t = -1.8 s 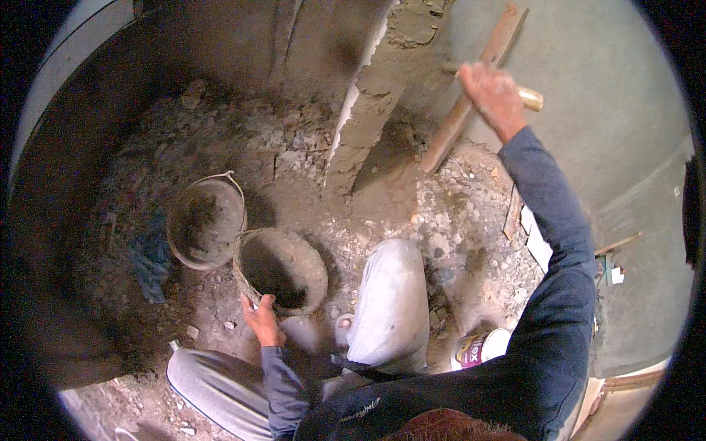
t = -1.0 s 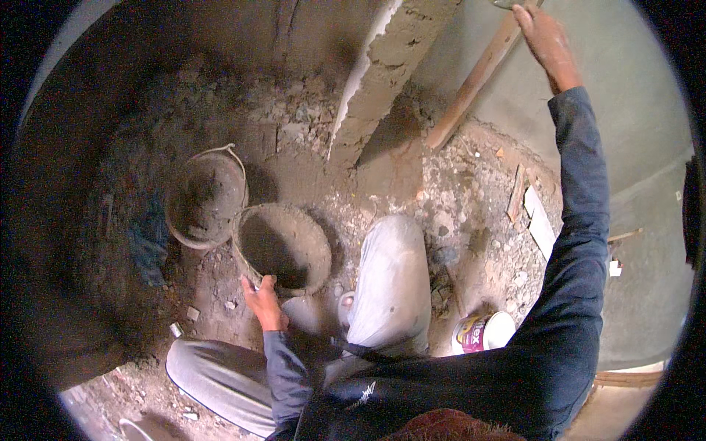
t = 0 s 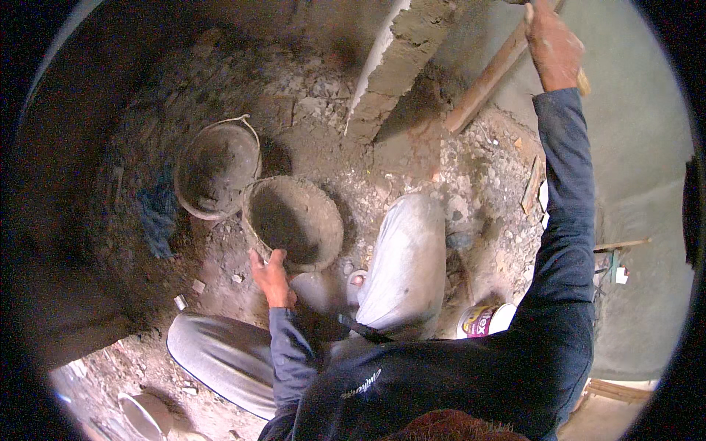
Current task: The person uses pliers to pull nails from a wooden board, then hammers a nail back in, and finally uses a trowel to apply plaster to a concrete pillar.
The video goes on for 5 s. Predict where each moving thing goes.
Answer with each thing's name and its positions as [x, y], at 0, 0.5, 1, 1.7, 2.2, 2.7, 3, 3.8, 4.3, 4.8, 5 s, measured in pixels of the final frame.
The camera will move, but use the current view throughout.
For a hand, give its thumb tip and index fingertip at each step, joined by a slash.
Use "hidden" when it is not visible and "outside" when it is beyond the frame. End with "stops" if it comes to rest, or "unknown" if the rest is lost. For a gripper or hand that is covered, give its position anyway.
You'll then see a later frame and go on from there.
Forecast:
steel trowel with wooden handle: [525, 4] [343, 101] [356, 59] [381, 28] [325, 208] [345, 240] [372, 188] [437, 90] [390, 121] [435, 84] [394, 108]
mortar-caked white bucket: [292, 224] [291, 225] [289, 225] [286, 229] [309, 229] [311, 224] [305, 224] [302, 226] stops
left hand: [282, 252]/[265, 241] [279, 252]/[257, 244] [278, 253]/[259, 243] [275, 254]/[257, 245] [307, 260]/[280, 247] [309, 257]/[281, 245] [299, 256]/[274, 248] [294, 256]/[272, 249] [291, 256]/[271, 248] stops
right hand: [527, 14]/[541, 21] [355, 120]/[356, 125] [328, 62]/[330, 66] [363, 4]/[367, 27] [341, 213]/[341, 204] [363, 246]/[366, 240] [390, 201]/[392, 187] [449, 115]/[444, 116] [407, 144]/[412, 134] [429, 108]/[441, 101] [398, 136]/[409, 129]

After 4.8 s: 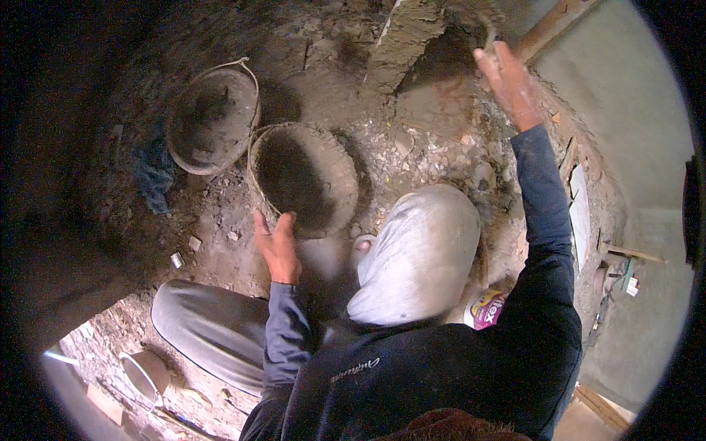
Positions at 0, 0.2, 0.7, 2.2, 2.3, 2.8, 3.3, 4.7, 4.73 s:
steel trowel with wooden handle: [481, 31] [428, 53] [422, 65] [466, 25] [494, 5] [463, 47] [424, 72] hidden hidden
mortar-caked white bucket: [303, 181] [303, 180] [304, 177] [314, 178] [312, 181] [303, 181] [298, 185] [293, 186] [291, 187]
left hand: [289, 216]/[273, 200] [286, 218]/[271, 201] [282, 220]/[267, 204] [274, 222]/[261, 207] [274, 221]/[262, 206] [259, 226]/[252, 214] [261, 230]/[252, 214] [277, 217]/[259, 208] [274, 216]/[257, 208]
right hand: [472, 57]/[487, 52] [431, 87]/[444, 80] [428, 96]/[440, 92] [477, 60]/[489, 56] [502, 40]/[515, 38] [484, 53]/[466, 68] [442, 71]/[429, 88] unknown

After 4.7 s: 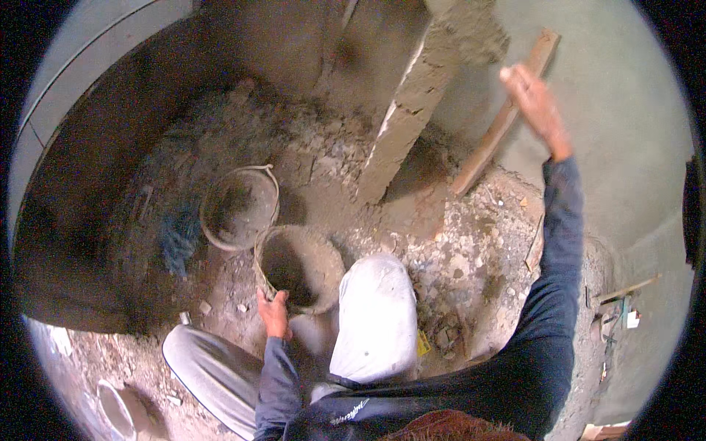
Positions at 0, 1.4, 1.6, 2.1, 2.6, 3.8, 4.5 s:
steel trowel with wooden handle: [491, 50] [332, 265] [335, 281] [425, 236] [347, 231] [194, 242] [178, 213]
mortar-caked white bucket: [299, 269] [294, 284] [295, 282] [249, 303] [124, 351] outside outside
left hand: [281, 294]/[266, 287] [273, 251]/[273, 257] [265, 250]/[268, 251] [223, 257]/[230, 261] [91, 362]/[95, 353] [156, 341]/[145, 323] [229, 383]/[204, 348]
right hand: [497, 80]/[506, 83] [365, 265]/[365, 248] [368, 274]/[367, 258] [438, 248]/[446, 232] [393, 226]/[390, 211] [269, 216]/[265, 209] [396, 300]/[396, 295]

